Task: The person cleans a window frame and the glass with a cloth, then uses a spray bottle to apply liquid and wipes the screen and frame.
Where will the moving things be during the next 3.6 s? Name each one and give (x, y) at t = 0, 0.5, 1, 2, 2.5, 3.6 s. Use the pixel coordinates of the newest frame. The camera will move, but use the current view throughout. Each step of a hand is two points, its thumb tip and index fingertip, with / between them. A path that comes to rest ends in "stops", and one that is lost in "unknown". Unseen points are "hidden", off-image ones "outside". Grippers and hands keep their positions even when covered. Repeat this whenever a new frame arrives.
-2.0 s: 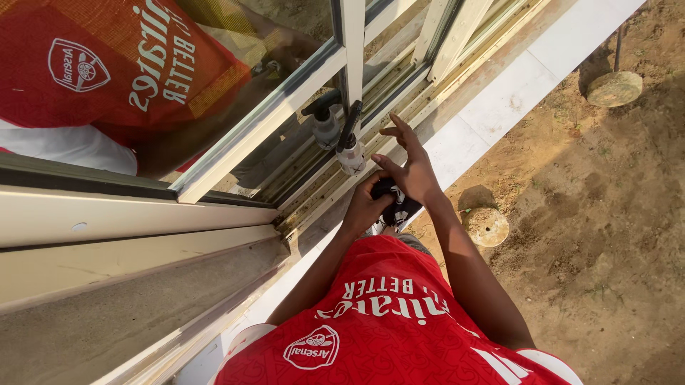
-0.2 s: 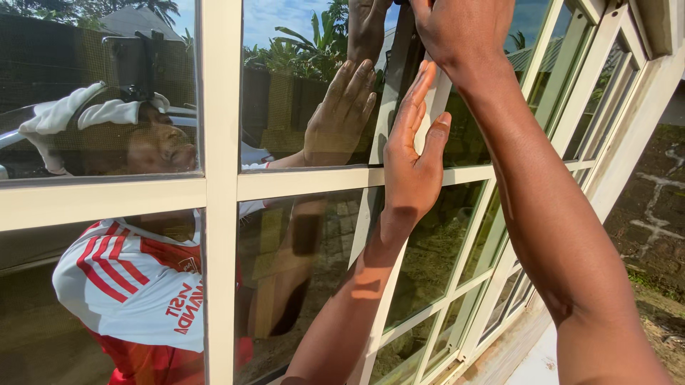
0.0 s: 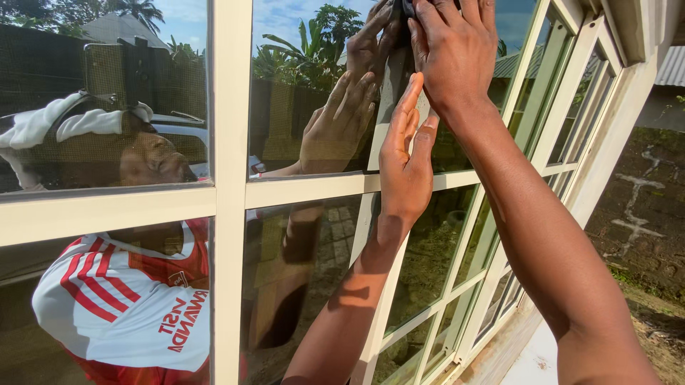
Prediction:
dark cloth with white print: (408, 7) (415, 50) outside (422, 73) (443, 193) hidden
left hand: (432, 120)/(419, 75) (417, 139)/(406, 102) (429, 161)/(425, 122) (417, 181)/(417, 150) (436, 187)/(434, 162) (457, 173)/(447, 132)
right hand: (420, 21)/(420, 2) (417, 85)/(416, 62) outside (420, 120)/(416, 86) (459, 179)/(463, 159) outside

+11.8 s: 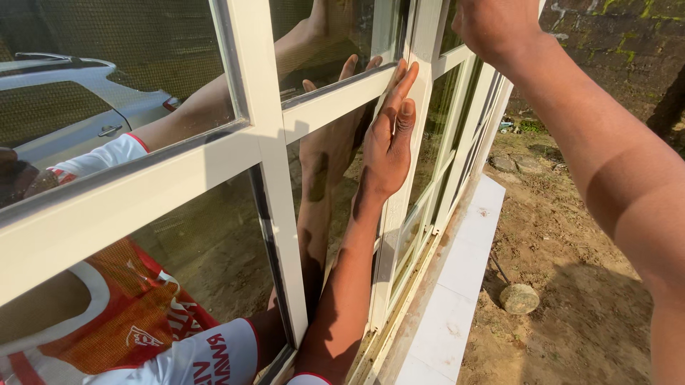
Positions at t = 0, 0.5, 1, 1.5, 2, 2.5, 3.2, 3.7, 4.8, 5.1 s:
dark cloth with white print: hidden hidden hidden (423, 111) (426, 111) hidden hidden (429, 60) (418, 128) (421, 111)
left hand: (409, 103)/(413, 64) (405, 102)/(412, 68) (406, 105)/(415, 74) (406, 104)/(423, 82) (411, 108)/(425, 81) (401, 106)/(413, 74) (400, 122)/(417, 105) (397, 139)/(414, 125) (400, 183)/(398, 155) (403, 202)/(401, 174)

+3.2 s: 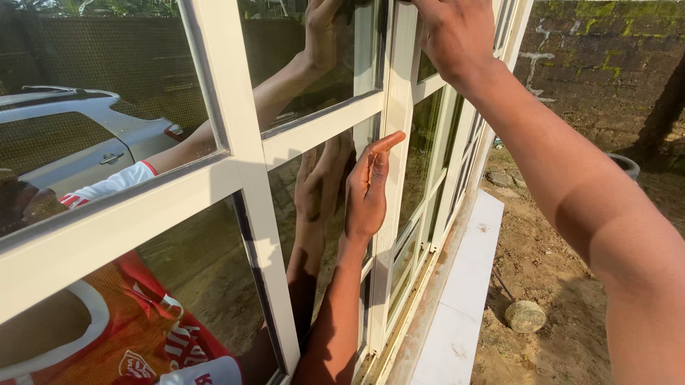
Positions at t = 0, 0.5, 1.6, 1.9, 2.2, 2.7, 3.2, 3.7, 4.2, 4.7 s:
dark cloth with white print: hidden (410, 89) (404, 153) (406, 136) (406, 140) (408, 139) (394, 206) (399, 191) (393, 172) (394, 220)
left hand: (381, 152)/(399, 133) (381, 167)/(398, 152) (385, 209)/(383, 181) (390, 227)/(388, 199) (384, 231)/(381, 202) (382, 243)/(373, 210) (376, 248)/(372, 221) (370, 253)/(371, 228) (399, 215)/(391, 189) (421, 254)/(381, 225)

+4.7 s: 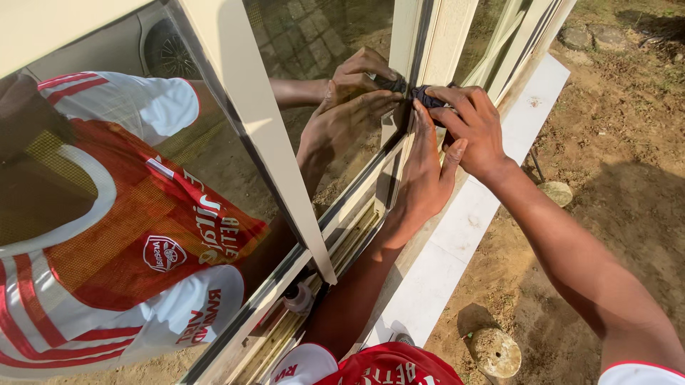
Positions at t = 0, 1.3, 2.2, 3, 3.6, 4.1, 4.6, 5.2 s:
dark cloth with white print: (433, 99) (433, 94) (409, 161) (399, 185) (401, 188) (401, 170) (395, 207) (386, 214)
left hand: (460, 143)/(416, 106) (488, 151)/(424, 103) (446, 205)/(400, 157) (424, 222)/(387, 180) (424, 224)/(388, 185) (425, 213)/(389, 172) (414, 233)/(384, 202) (400, 236)/(375, 209)
right hand: (439, 120)/(431, 106) (442, 112)/(440, 91) (432, 190)/(411, 153) (395, 188)/(405, 181) (395, 191)/(404, 184) (400, 179)/(406, 169) (389, 205)/(397, 199) (379, 216)/(389, 209)

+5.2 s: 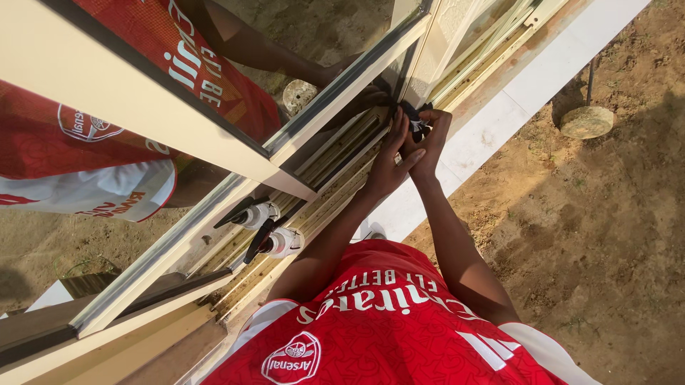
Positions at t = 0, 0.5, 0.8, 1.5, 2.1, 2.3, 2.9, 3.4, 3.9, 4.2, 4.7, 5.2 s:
dark cloth with white print: (417, 121) (430, 81) (409, 121) (401, 132) (433, 59) (420, 105) (394, 73) (401, 81) (390, 109) (405, 62) (363, 142) (356, 163)
left hand: (425, 151)/(406, 111) (429, 124)/(417, 84) (410, 138)/(402, 113) (402, 142)/(396, 125) (424, 100)/(409, 57) (395, 107)/(395, 75) (381, 156)/(362, 117) (384, 169)/(374, 134) (389, 191)/(382, 157) (382, 198)/(372, 157) (284, 240)/(253, 213) (320, 215)/(277, 162)
right hand: (408, 121)/(423, 115) (419, 92)/(435, 79) (403, 123)/(416, 115) (404, 132)/(410, 126) (435, 70)/(453, 39) (403, 106)/(429, 58) (381, 87)/(394, 56) (396, 91)/(415, 67) (396, 100)/(391, 107) (407, 56)/(422, 36) (370, 146)/(373, 105) (366, 174)/(373, 120)

